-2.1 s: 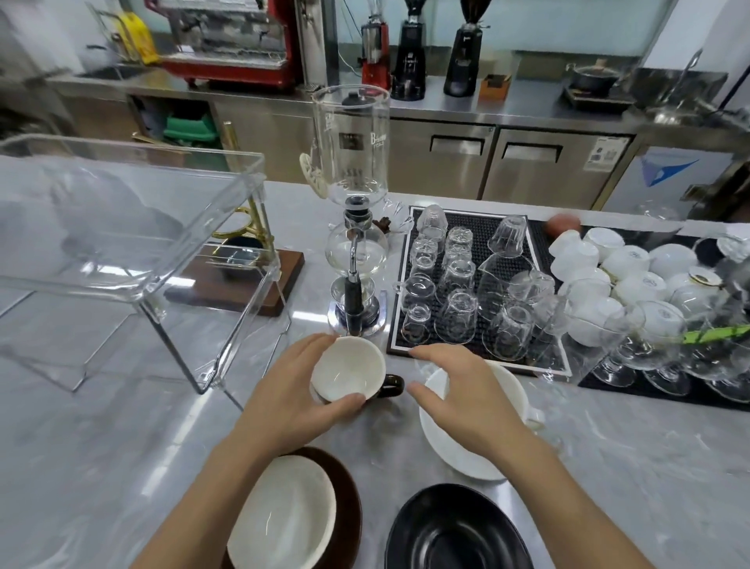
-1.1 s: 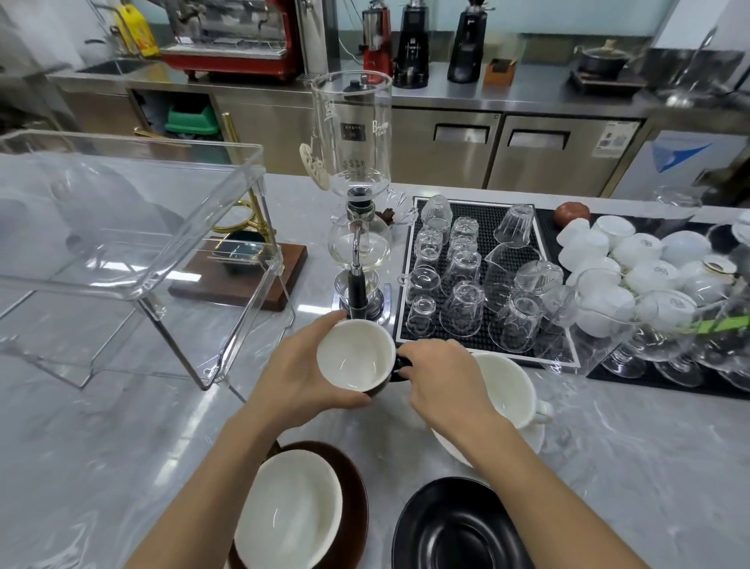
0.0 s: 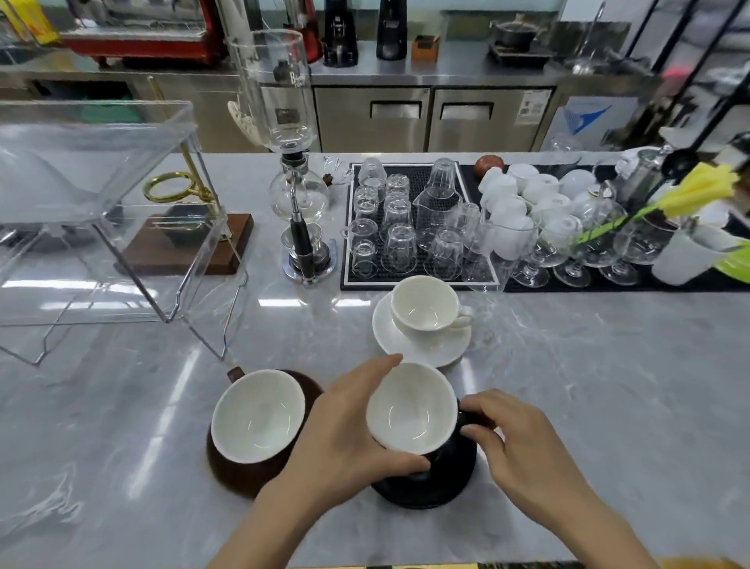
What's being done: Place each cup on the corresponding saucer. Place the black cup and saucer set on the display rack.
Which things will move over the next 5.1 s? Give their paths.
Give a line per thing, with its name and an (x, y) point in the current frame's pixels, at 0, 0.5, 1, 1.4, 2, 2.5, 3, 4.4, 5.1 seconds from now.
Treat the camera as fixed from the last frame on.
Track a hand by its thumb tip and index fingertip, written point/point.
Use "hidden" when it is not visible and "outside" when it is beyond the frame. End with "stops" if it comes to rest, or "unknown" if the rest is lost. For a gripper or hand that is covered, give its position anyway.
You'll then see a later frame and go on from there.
black cup with white interior: (412, 411) (424, 424) (421, 427) (419, 426) (419, 426) (419, 427) (427, 411) outside outside
black saucer: (424, 458) (424, 458) (424, 458) (424, 458) (424, 458) (417, 451) (422, 428) (115, 178) outside
left hand: (430, 469)/(406, 354) (439, 490)/(427, 379) (432, 492)/(405, 376) (432, 481)/(398, 376) (385, 461)/(357, 433) (383, 434)/(366, 438) (395, 423)/(365, 428) outside outside
right hand: (467, 430)/(450, 419) (475, 449)/(462, 437) (471, 455)/(461, 443) (470, 461)/(463, 438) (481, 411)/(479, 403) (455, 417)/(452, 423) (463, 402)/(461, 408) outside outside

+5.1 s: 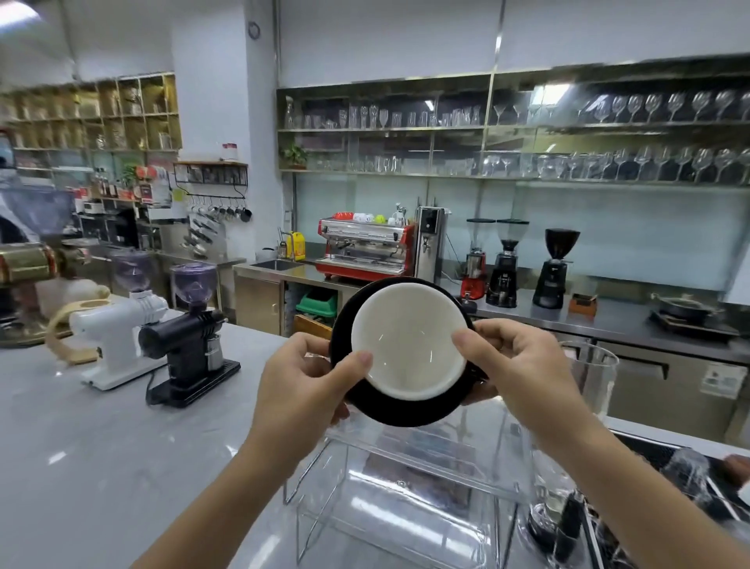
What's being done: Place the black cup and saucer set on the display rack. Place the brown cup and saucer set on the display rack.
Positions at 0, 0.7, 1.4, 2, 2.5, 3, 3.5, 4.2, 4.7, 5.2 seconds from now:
black cup with white interior: (409, 343) (380, 338) (377, 358) stops
black saucer: (403, 355) (376, 362) (375, 379) (372, 377) stops
left hand: (368, 355)/(344, 357) (352, 326)/(336, 360) (352, 348)/(332, 367) (349, 343)/(327, 368) (343, 329)/(328, 359) (432, 326)/(421, 360) (588, 381)/(591, 446) outside outside outside
right hand: (452, 336)/(453, 340) (405, 327)/(420, 347) (402, 352)/(414, 371) (400, 344)/(416, 369) (423, 336)/(437, 361) (500, 348)/(506, 371) (646, 408)/(640, 445) outside outside outside

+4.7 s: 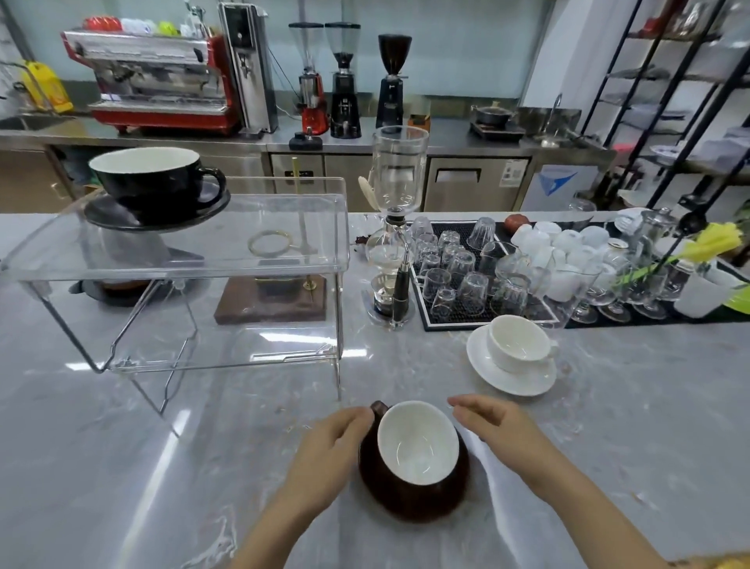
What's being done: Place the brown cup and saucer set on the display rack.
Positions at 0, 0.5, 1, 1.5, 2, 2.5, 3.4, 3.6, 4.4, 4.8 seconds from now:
brown cup and saucer set: (416, 456) (413, 442) (413, 442) (408, 423) (378, 325) (236, 172) (265, 201) (267, 206) (265, 220) (265, 220)
left hand: (368, 413)/(379, 422) (394, 453)/(381, 436) (392, 454)/(379, 424) (389, 443)/(374, 411) (363, 371)/(349, 317) (226, 206)/(213, 180) (218, 169)/(219, 184) (215, 170)/(219, 189) (100, 90)/(166, 168) (126, 12)/(269, 51)
right hand: (455, 412)/(446, 402) (450, 437)/(447, 415) (445, 448)/(436, 412) (453, 432)/(442, 392) (478, 336)/(460, 278) (326, 161)/(296, 102) (300, 162)/(279, 170) (296, 165)/(299, 185) (282, 158)/(298, 135) (350, 165)/(374, 81)

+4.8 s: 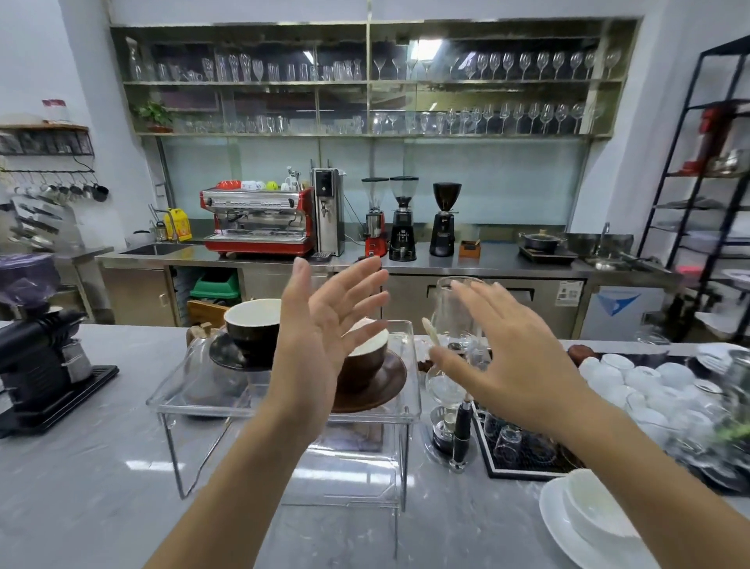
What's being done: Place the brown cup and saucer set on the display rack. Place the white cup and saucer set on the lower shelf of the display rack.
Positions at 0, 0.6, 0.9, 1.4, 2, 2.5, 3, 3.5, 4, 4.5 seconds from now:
white cup and saucer set: (595, 519) (595, 519) (595, 519) (595, 519) (586, 537) (585, 542) (576, 539) (530, 549) outside outside
left hand: (307, 267)/(380, 266) (548, 389)/(575, 392) (568, 462)/(588, 464) (558, 488)/(562, 483) (554, 472)/(560, 471) (569, 479)/(585, 481) (555, 478)/(582, 478) (499, 508)/(518, 491) outside outside/(262, 542)
right hand: (435, 346)/(452, 276) (640, 466)/(645, 394) (660, 549)/(654, 476) outside/(649, 502) outside/(625, 481) outside/(615, 491) outside/(608, 492) outside/(566, 500) outside/(459, 568) outside/(310, 533)

